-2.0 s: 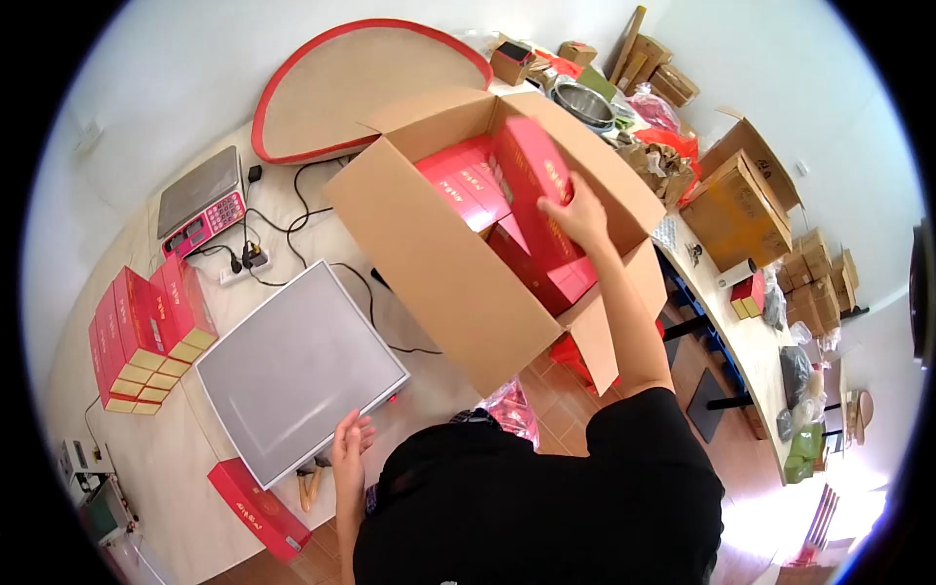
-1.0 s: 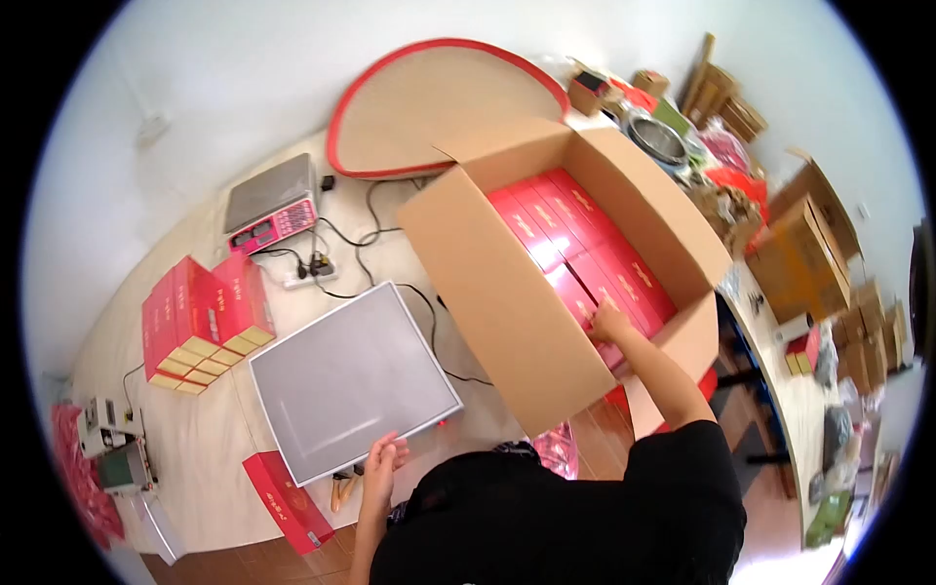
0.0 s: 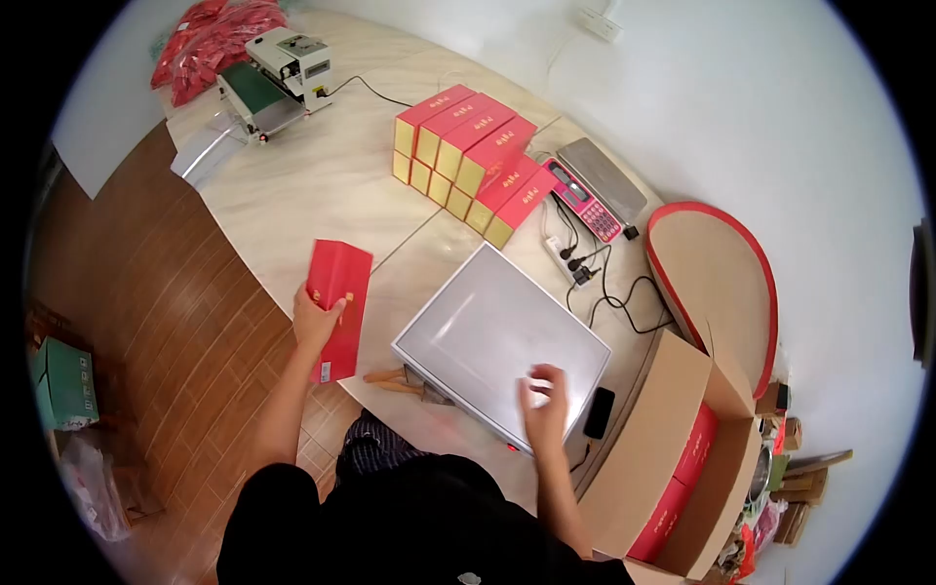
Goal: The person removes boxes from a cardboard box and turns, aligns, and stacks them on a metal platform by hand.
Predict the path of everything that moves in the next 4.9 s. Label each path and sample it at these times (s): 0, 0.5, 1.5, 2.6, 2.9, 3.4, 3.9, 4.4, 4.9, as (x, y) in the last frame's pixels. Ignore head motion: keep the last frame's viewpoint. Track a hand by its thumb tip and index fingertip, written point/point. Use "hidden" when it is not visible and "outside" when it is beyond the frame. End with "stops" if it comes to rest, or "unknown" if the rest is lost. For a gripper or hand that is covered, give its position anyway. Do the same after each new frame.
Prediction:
red tea box with gold lettering: (336, 309) (420, 314) (532, 289) (525, 431) (556, 415) (542, 408) (526, 348) (512, 322) (500, 347)
left hand: (345, 303)/(312, 281) (433, 354)/(396, 338) (419, 400)/(421, 395) (404, 389)/(412, 382) (478, 388)/(484, 371) (507, 405)/(500, 370) (492, 344)/(477, 312) (494, 351)/(466, 313) (377, 338)/(360, 314)
right hand: (520, 381)/(537, 369) (428, 373)/(464, 294) (508, 329)/(522, 279) (524, 449)/(555, 407) (579, 433)/(542, 403) (549, 419)/(521, 394) (577, 393)/(562, 377) (476, 370)/(546, 322) (486, 399)/(505, 346)

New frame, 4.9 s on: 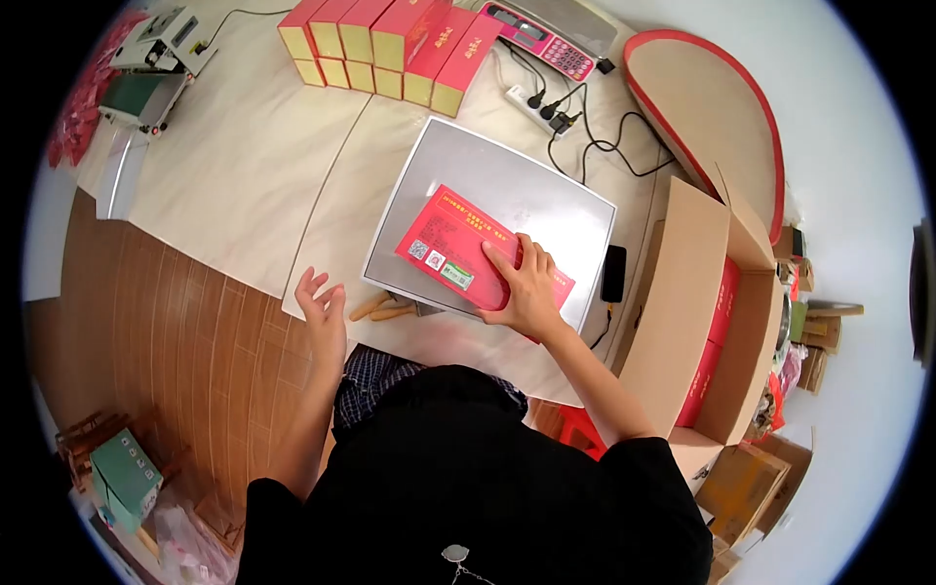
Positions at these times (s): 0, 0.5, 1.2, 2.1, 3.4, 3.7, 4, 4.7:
red tea box with gold lettering: (480, 260) (487, 186) (529, 262) (597, 348) (612, 323) (619, 342) (665, 390) (700, 377)
left hand: (337, 289)/(309, 269) (352, 312)/(344, 294) (371, 329)/(373, 315) unknown
right hand: (483, 311)/(488, 245) (486, 229)/(494, 166) (523, 305)/(536, 248) (625, 371)/(590, 335) (638, 334)/(617, 294) (654, 389)/(725, 360) (654, 433)/(705, 399) (699, 386)/(721, 381)

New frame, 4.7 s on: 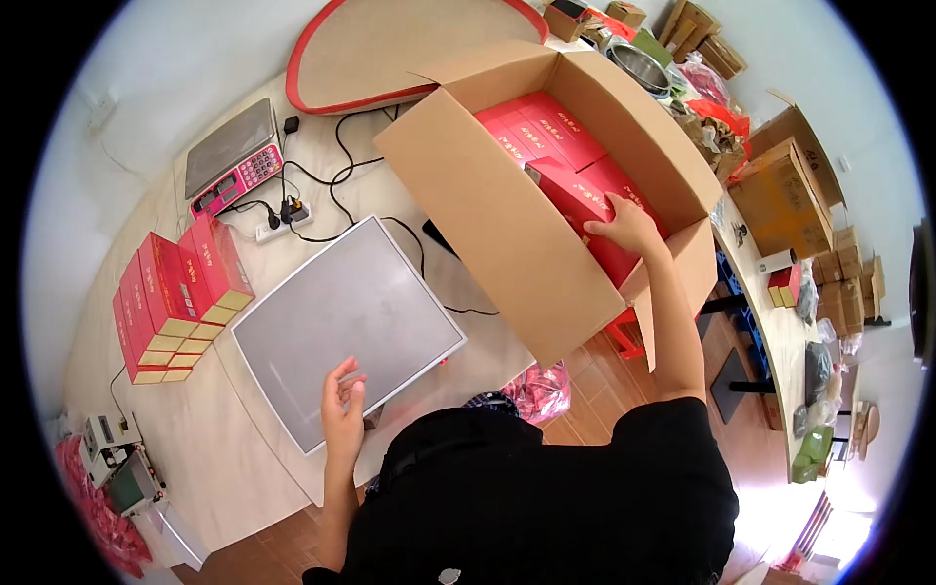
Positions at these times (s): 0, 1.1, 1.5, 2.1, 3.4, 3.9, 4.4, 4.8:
red tea box with gold lettering: (154, 288) (154, 288) (154, 288) (162, 287) (340, 384) (342, 382) (347, 379) (369, 349)
red tea box with gold lettering: (175, 281) (175, 281) (175, 281) (173, 256) (305, 341) (311, 339) (311, 341) (321, 319)
left hand: (359, 384)/(351, 362) (180, 402)/(177, 395) (151, 348)/(153, 348) (148, 305)/(167, 293) (320, 423)/(318, 433) (256, 381)/(271, 371) (255, 382)/(284, 373) (281, 365)/(307, 352)
right hand: (590, 229)/(612, 194) (279, 261)/(271, 248) (181, 294)/(186, 287) (170, 254)/(176, 256) (286, 278)/(283, 293) (366, 291)/(368, 268) (364, 297)/(364, 274) (362, 255)/(367, 232)

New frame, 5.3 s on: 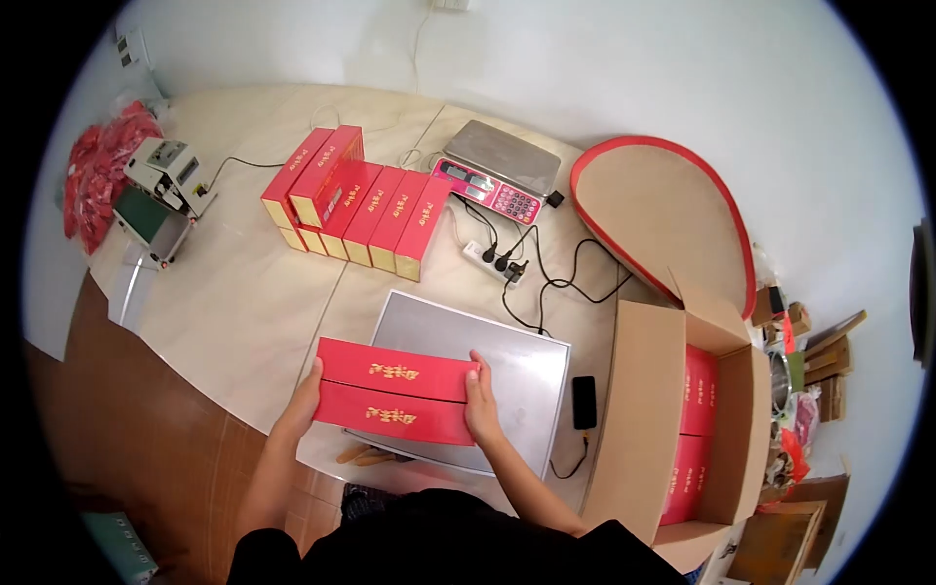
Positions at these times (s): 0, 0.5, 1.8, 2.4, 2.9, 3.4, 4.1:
red tea box with gold lettering: (392, 415) (463, 429) (424, 416) (472, 382) (473, 379) stops
red tea box with gold lettering: (396, 370) (476, 383) (444, 377) (530, 395) (531, 380) (526, 391) (526, 386)
left hand: (318, 358)/(340, 367) (399, 363)/(407, 366) (393, 411)/(386, 397) (423, 407)/(439, 368) (467, 337)/(472, 318) (469, 331)/(477, 331) (429, 325)/(445, 320)
right hand: (476, 369)/(474, 353) (555, 392)/(546, 379) (408, 376)/(409, 357) (523, 448)/(562, 393) (558, 357)/(557, 332) (553, 362)/(544, 351) (586, 371)/(560, 355)

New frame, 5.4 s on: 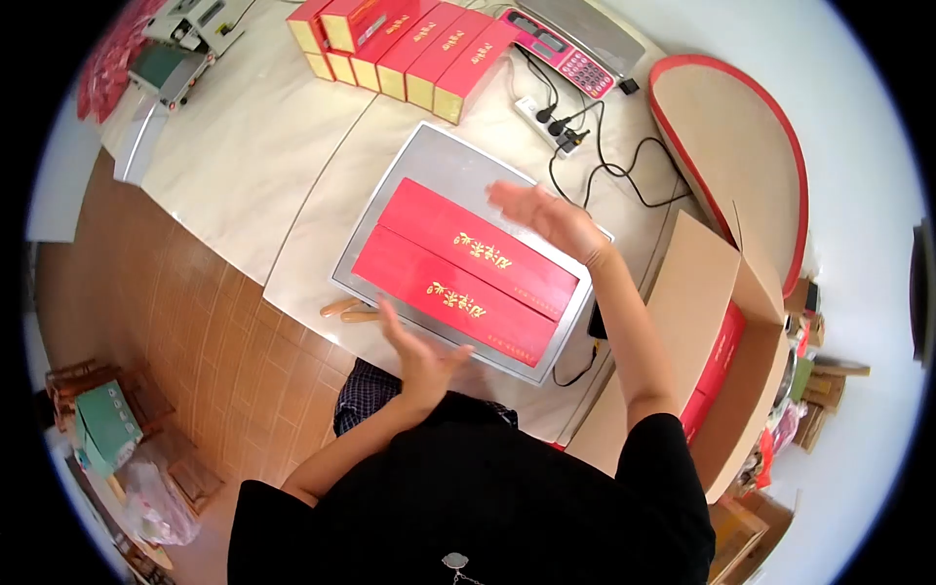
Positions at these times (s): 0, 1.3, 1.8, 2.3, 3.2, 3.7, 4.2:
red tea box with gold lettering: (453, 298) (395, 262) (497, 301) (492, 304) (520, 223) (511, 215) (511, 215)
red tea box with gold lettering: (480, 249) (413, 211) (524, 255) (513, 250) (589, 244) (580, 245) (580, 245)
left hand: (470, 342)/(380, 304) (310, 183)/(333, 200) (442, 205)/(443, 216) (367, 234)/(369, 212) (489, 305)/(476, 210) (420, 264)/(431, 202) (395, 235)/(427, 203)
right hand: (539, 181)/(496, 191) (515, 228)/(512, 209) (609, 299)/(602, 283) (599, 236)/(590, 224) (612, 347)/(627, 254) (649, 334)/(632, 272) (646, 318)/(625, 268)

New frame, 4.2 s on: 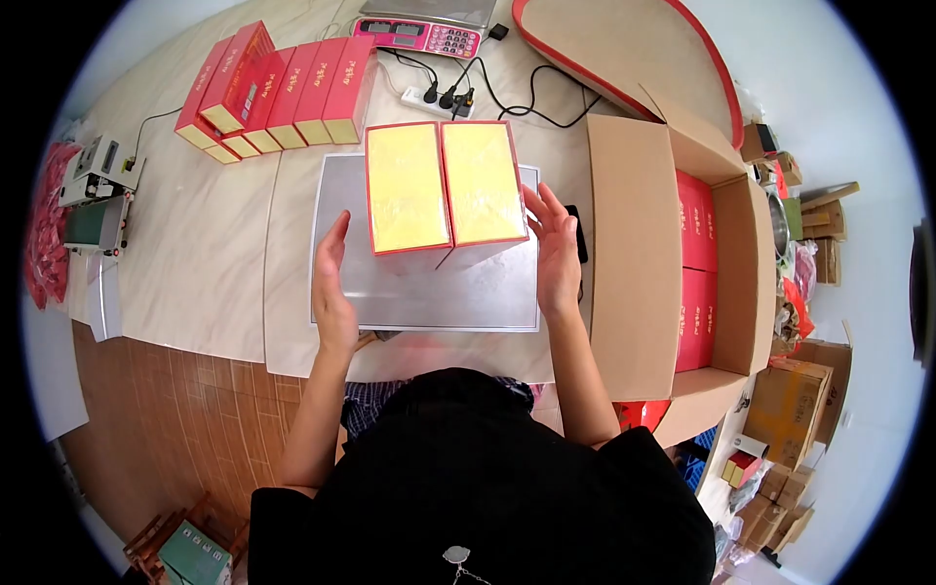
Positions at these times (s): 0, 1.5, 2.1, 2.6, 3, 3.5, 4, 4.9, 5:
red tea box with gold lettering: (407, 190) (407, 285) (404, 314) (318, 270) (278, 259) (340, 255) (503, 358) (191, 354) (180, 396)
red tea box with gold lettering: (483, 184) (486, 286) (532, 342) (487, 343) (479, 324) (642, 301) (686, 383) (505, 230) (404, 250)
left hand: (323, 254)/(342, 217) (389, 222)/(384, 207) (370, 290)/(407, 290) (250, 265)/(301, 245) (201, 276)/(246, 246) (293, 266)/(309, 234) (498, 391)/(540, 364) (177, 393)/(188, 347) (173, 420)/(192, 365)
right hand: (575, 216)/(540, 185) (482, 229)/(466, 221) (558, 334)/(566, 288) (477, 354)/(469, 309) (486, 308)/(520, 251) (636, 279)/(607, 265) (688, 346)/(679, 337) (568, 223)/(536, 196) (418, 251)/(432, 175)

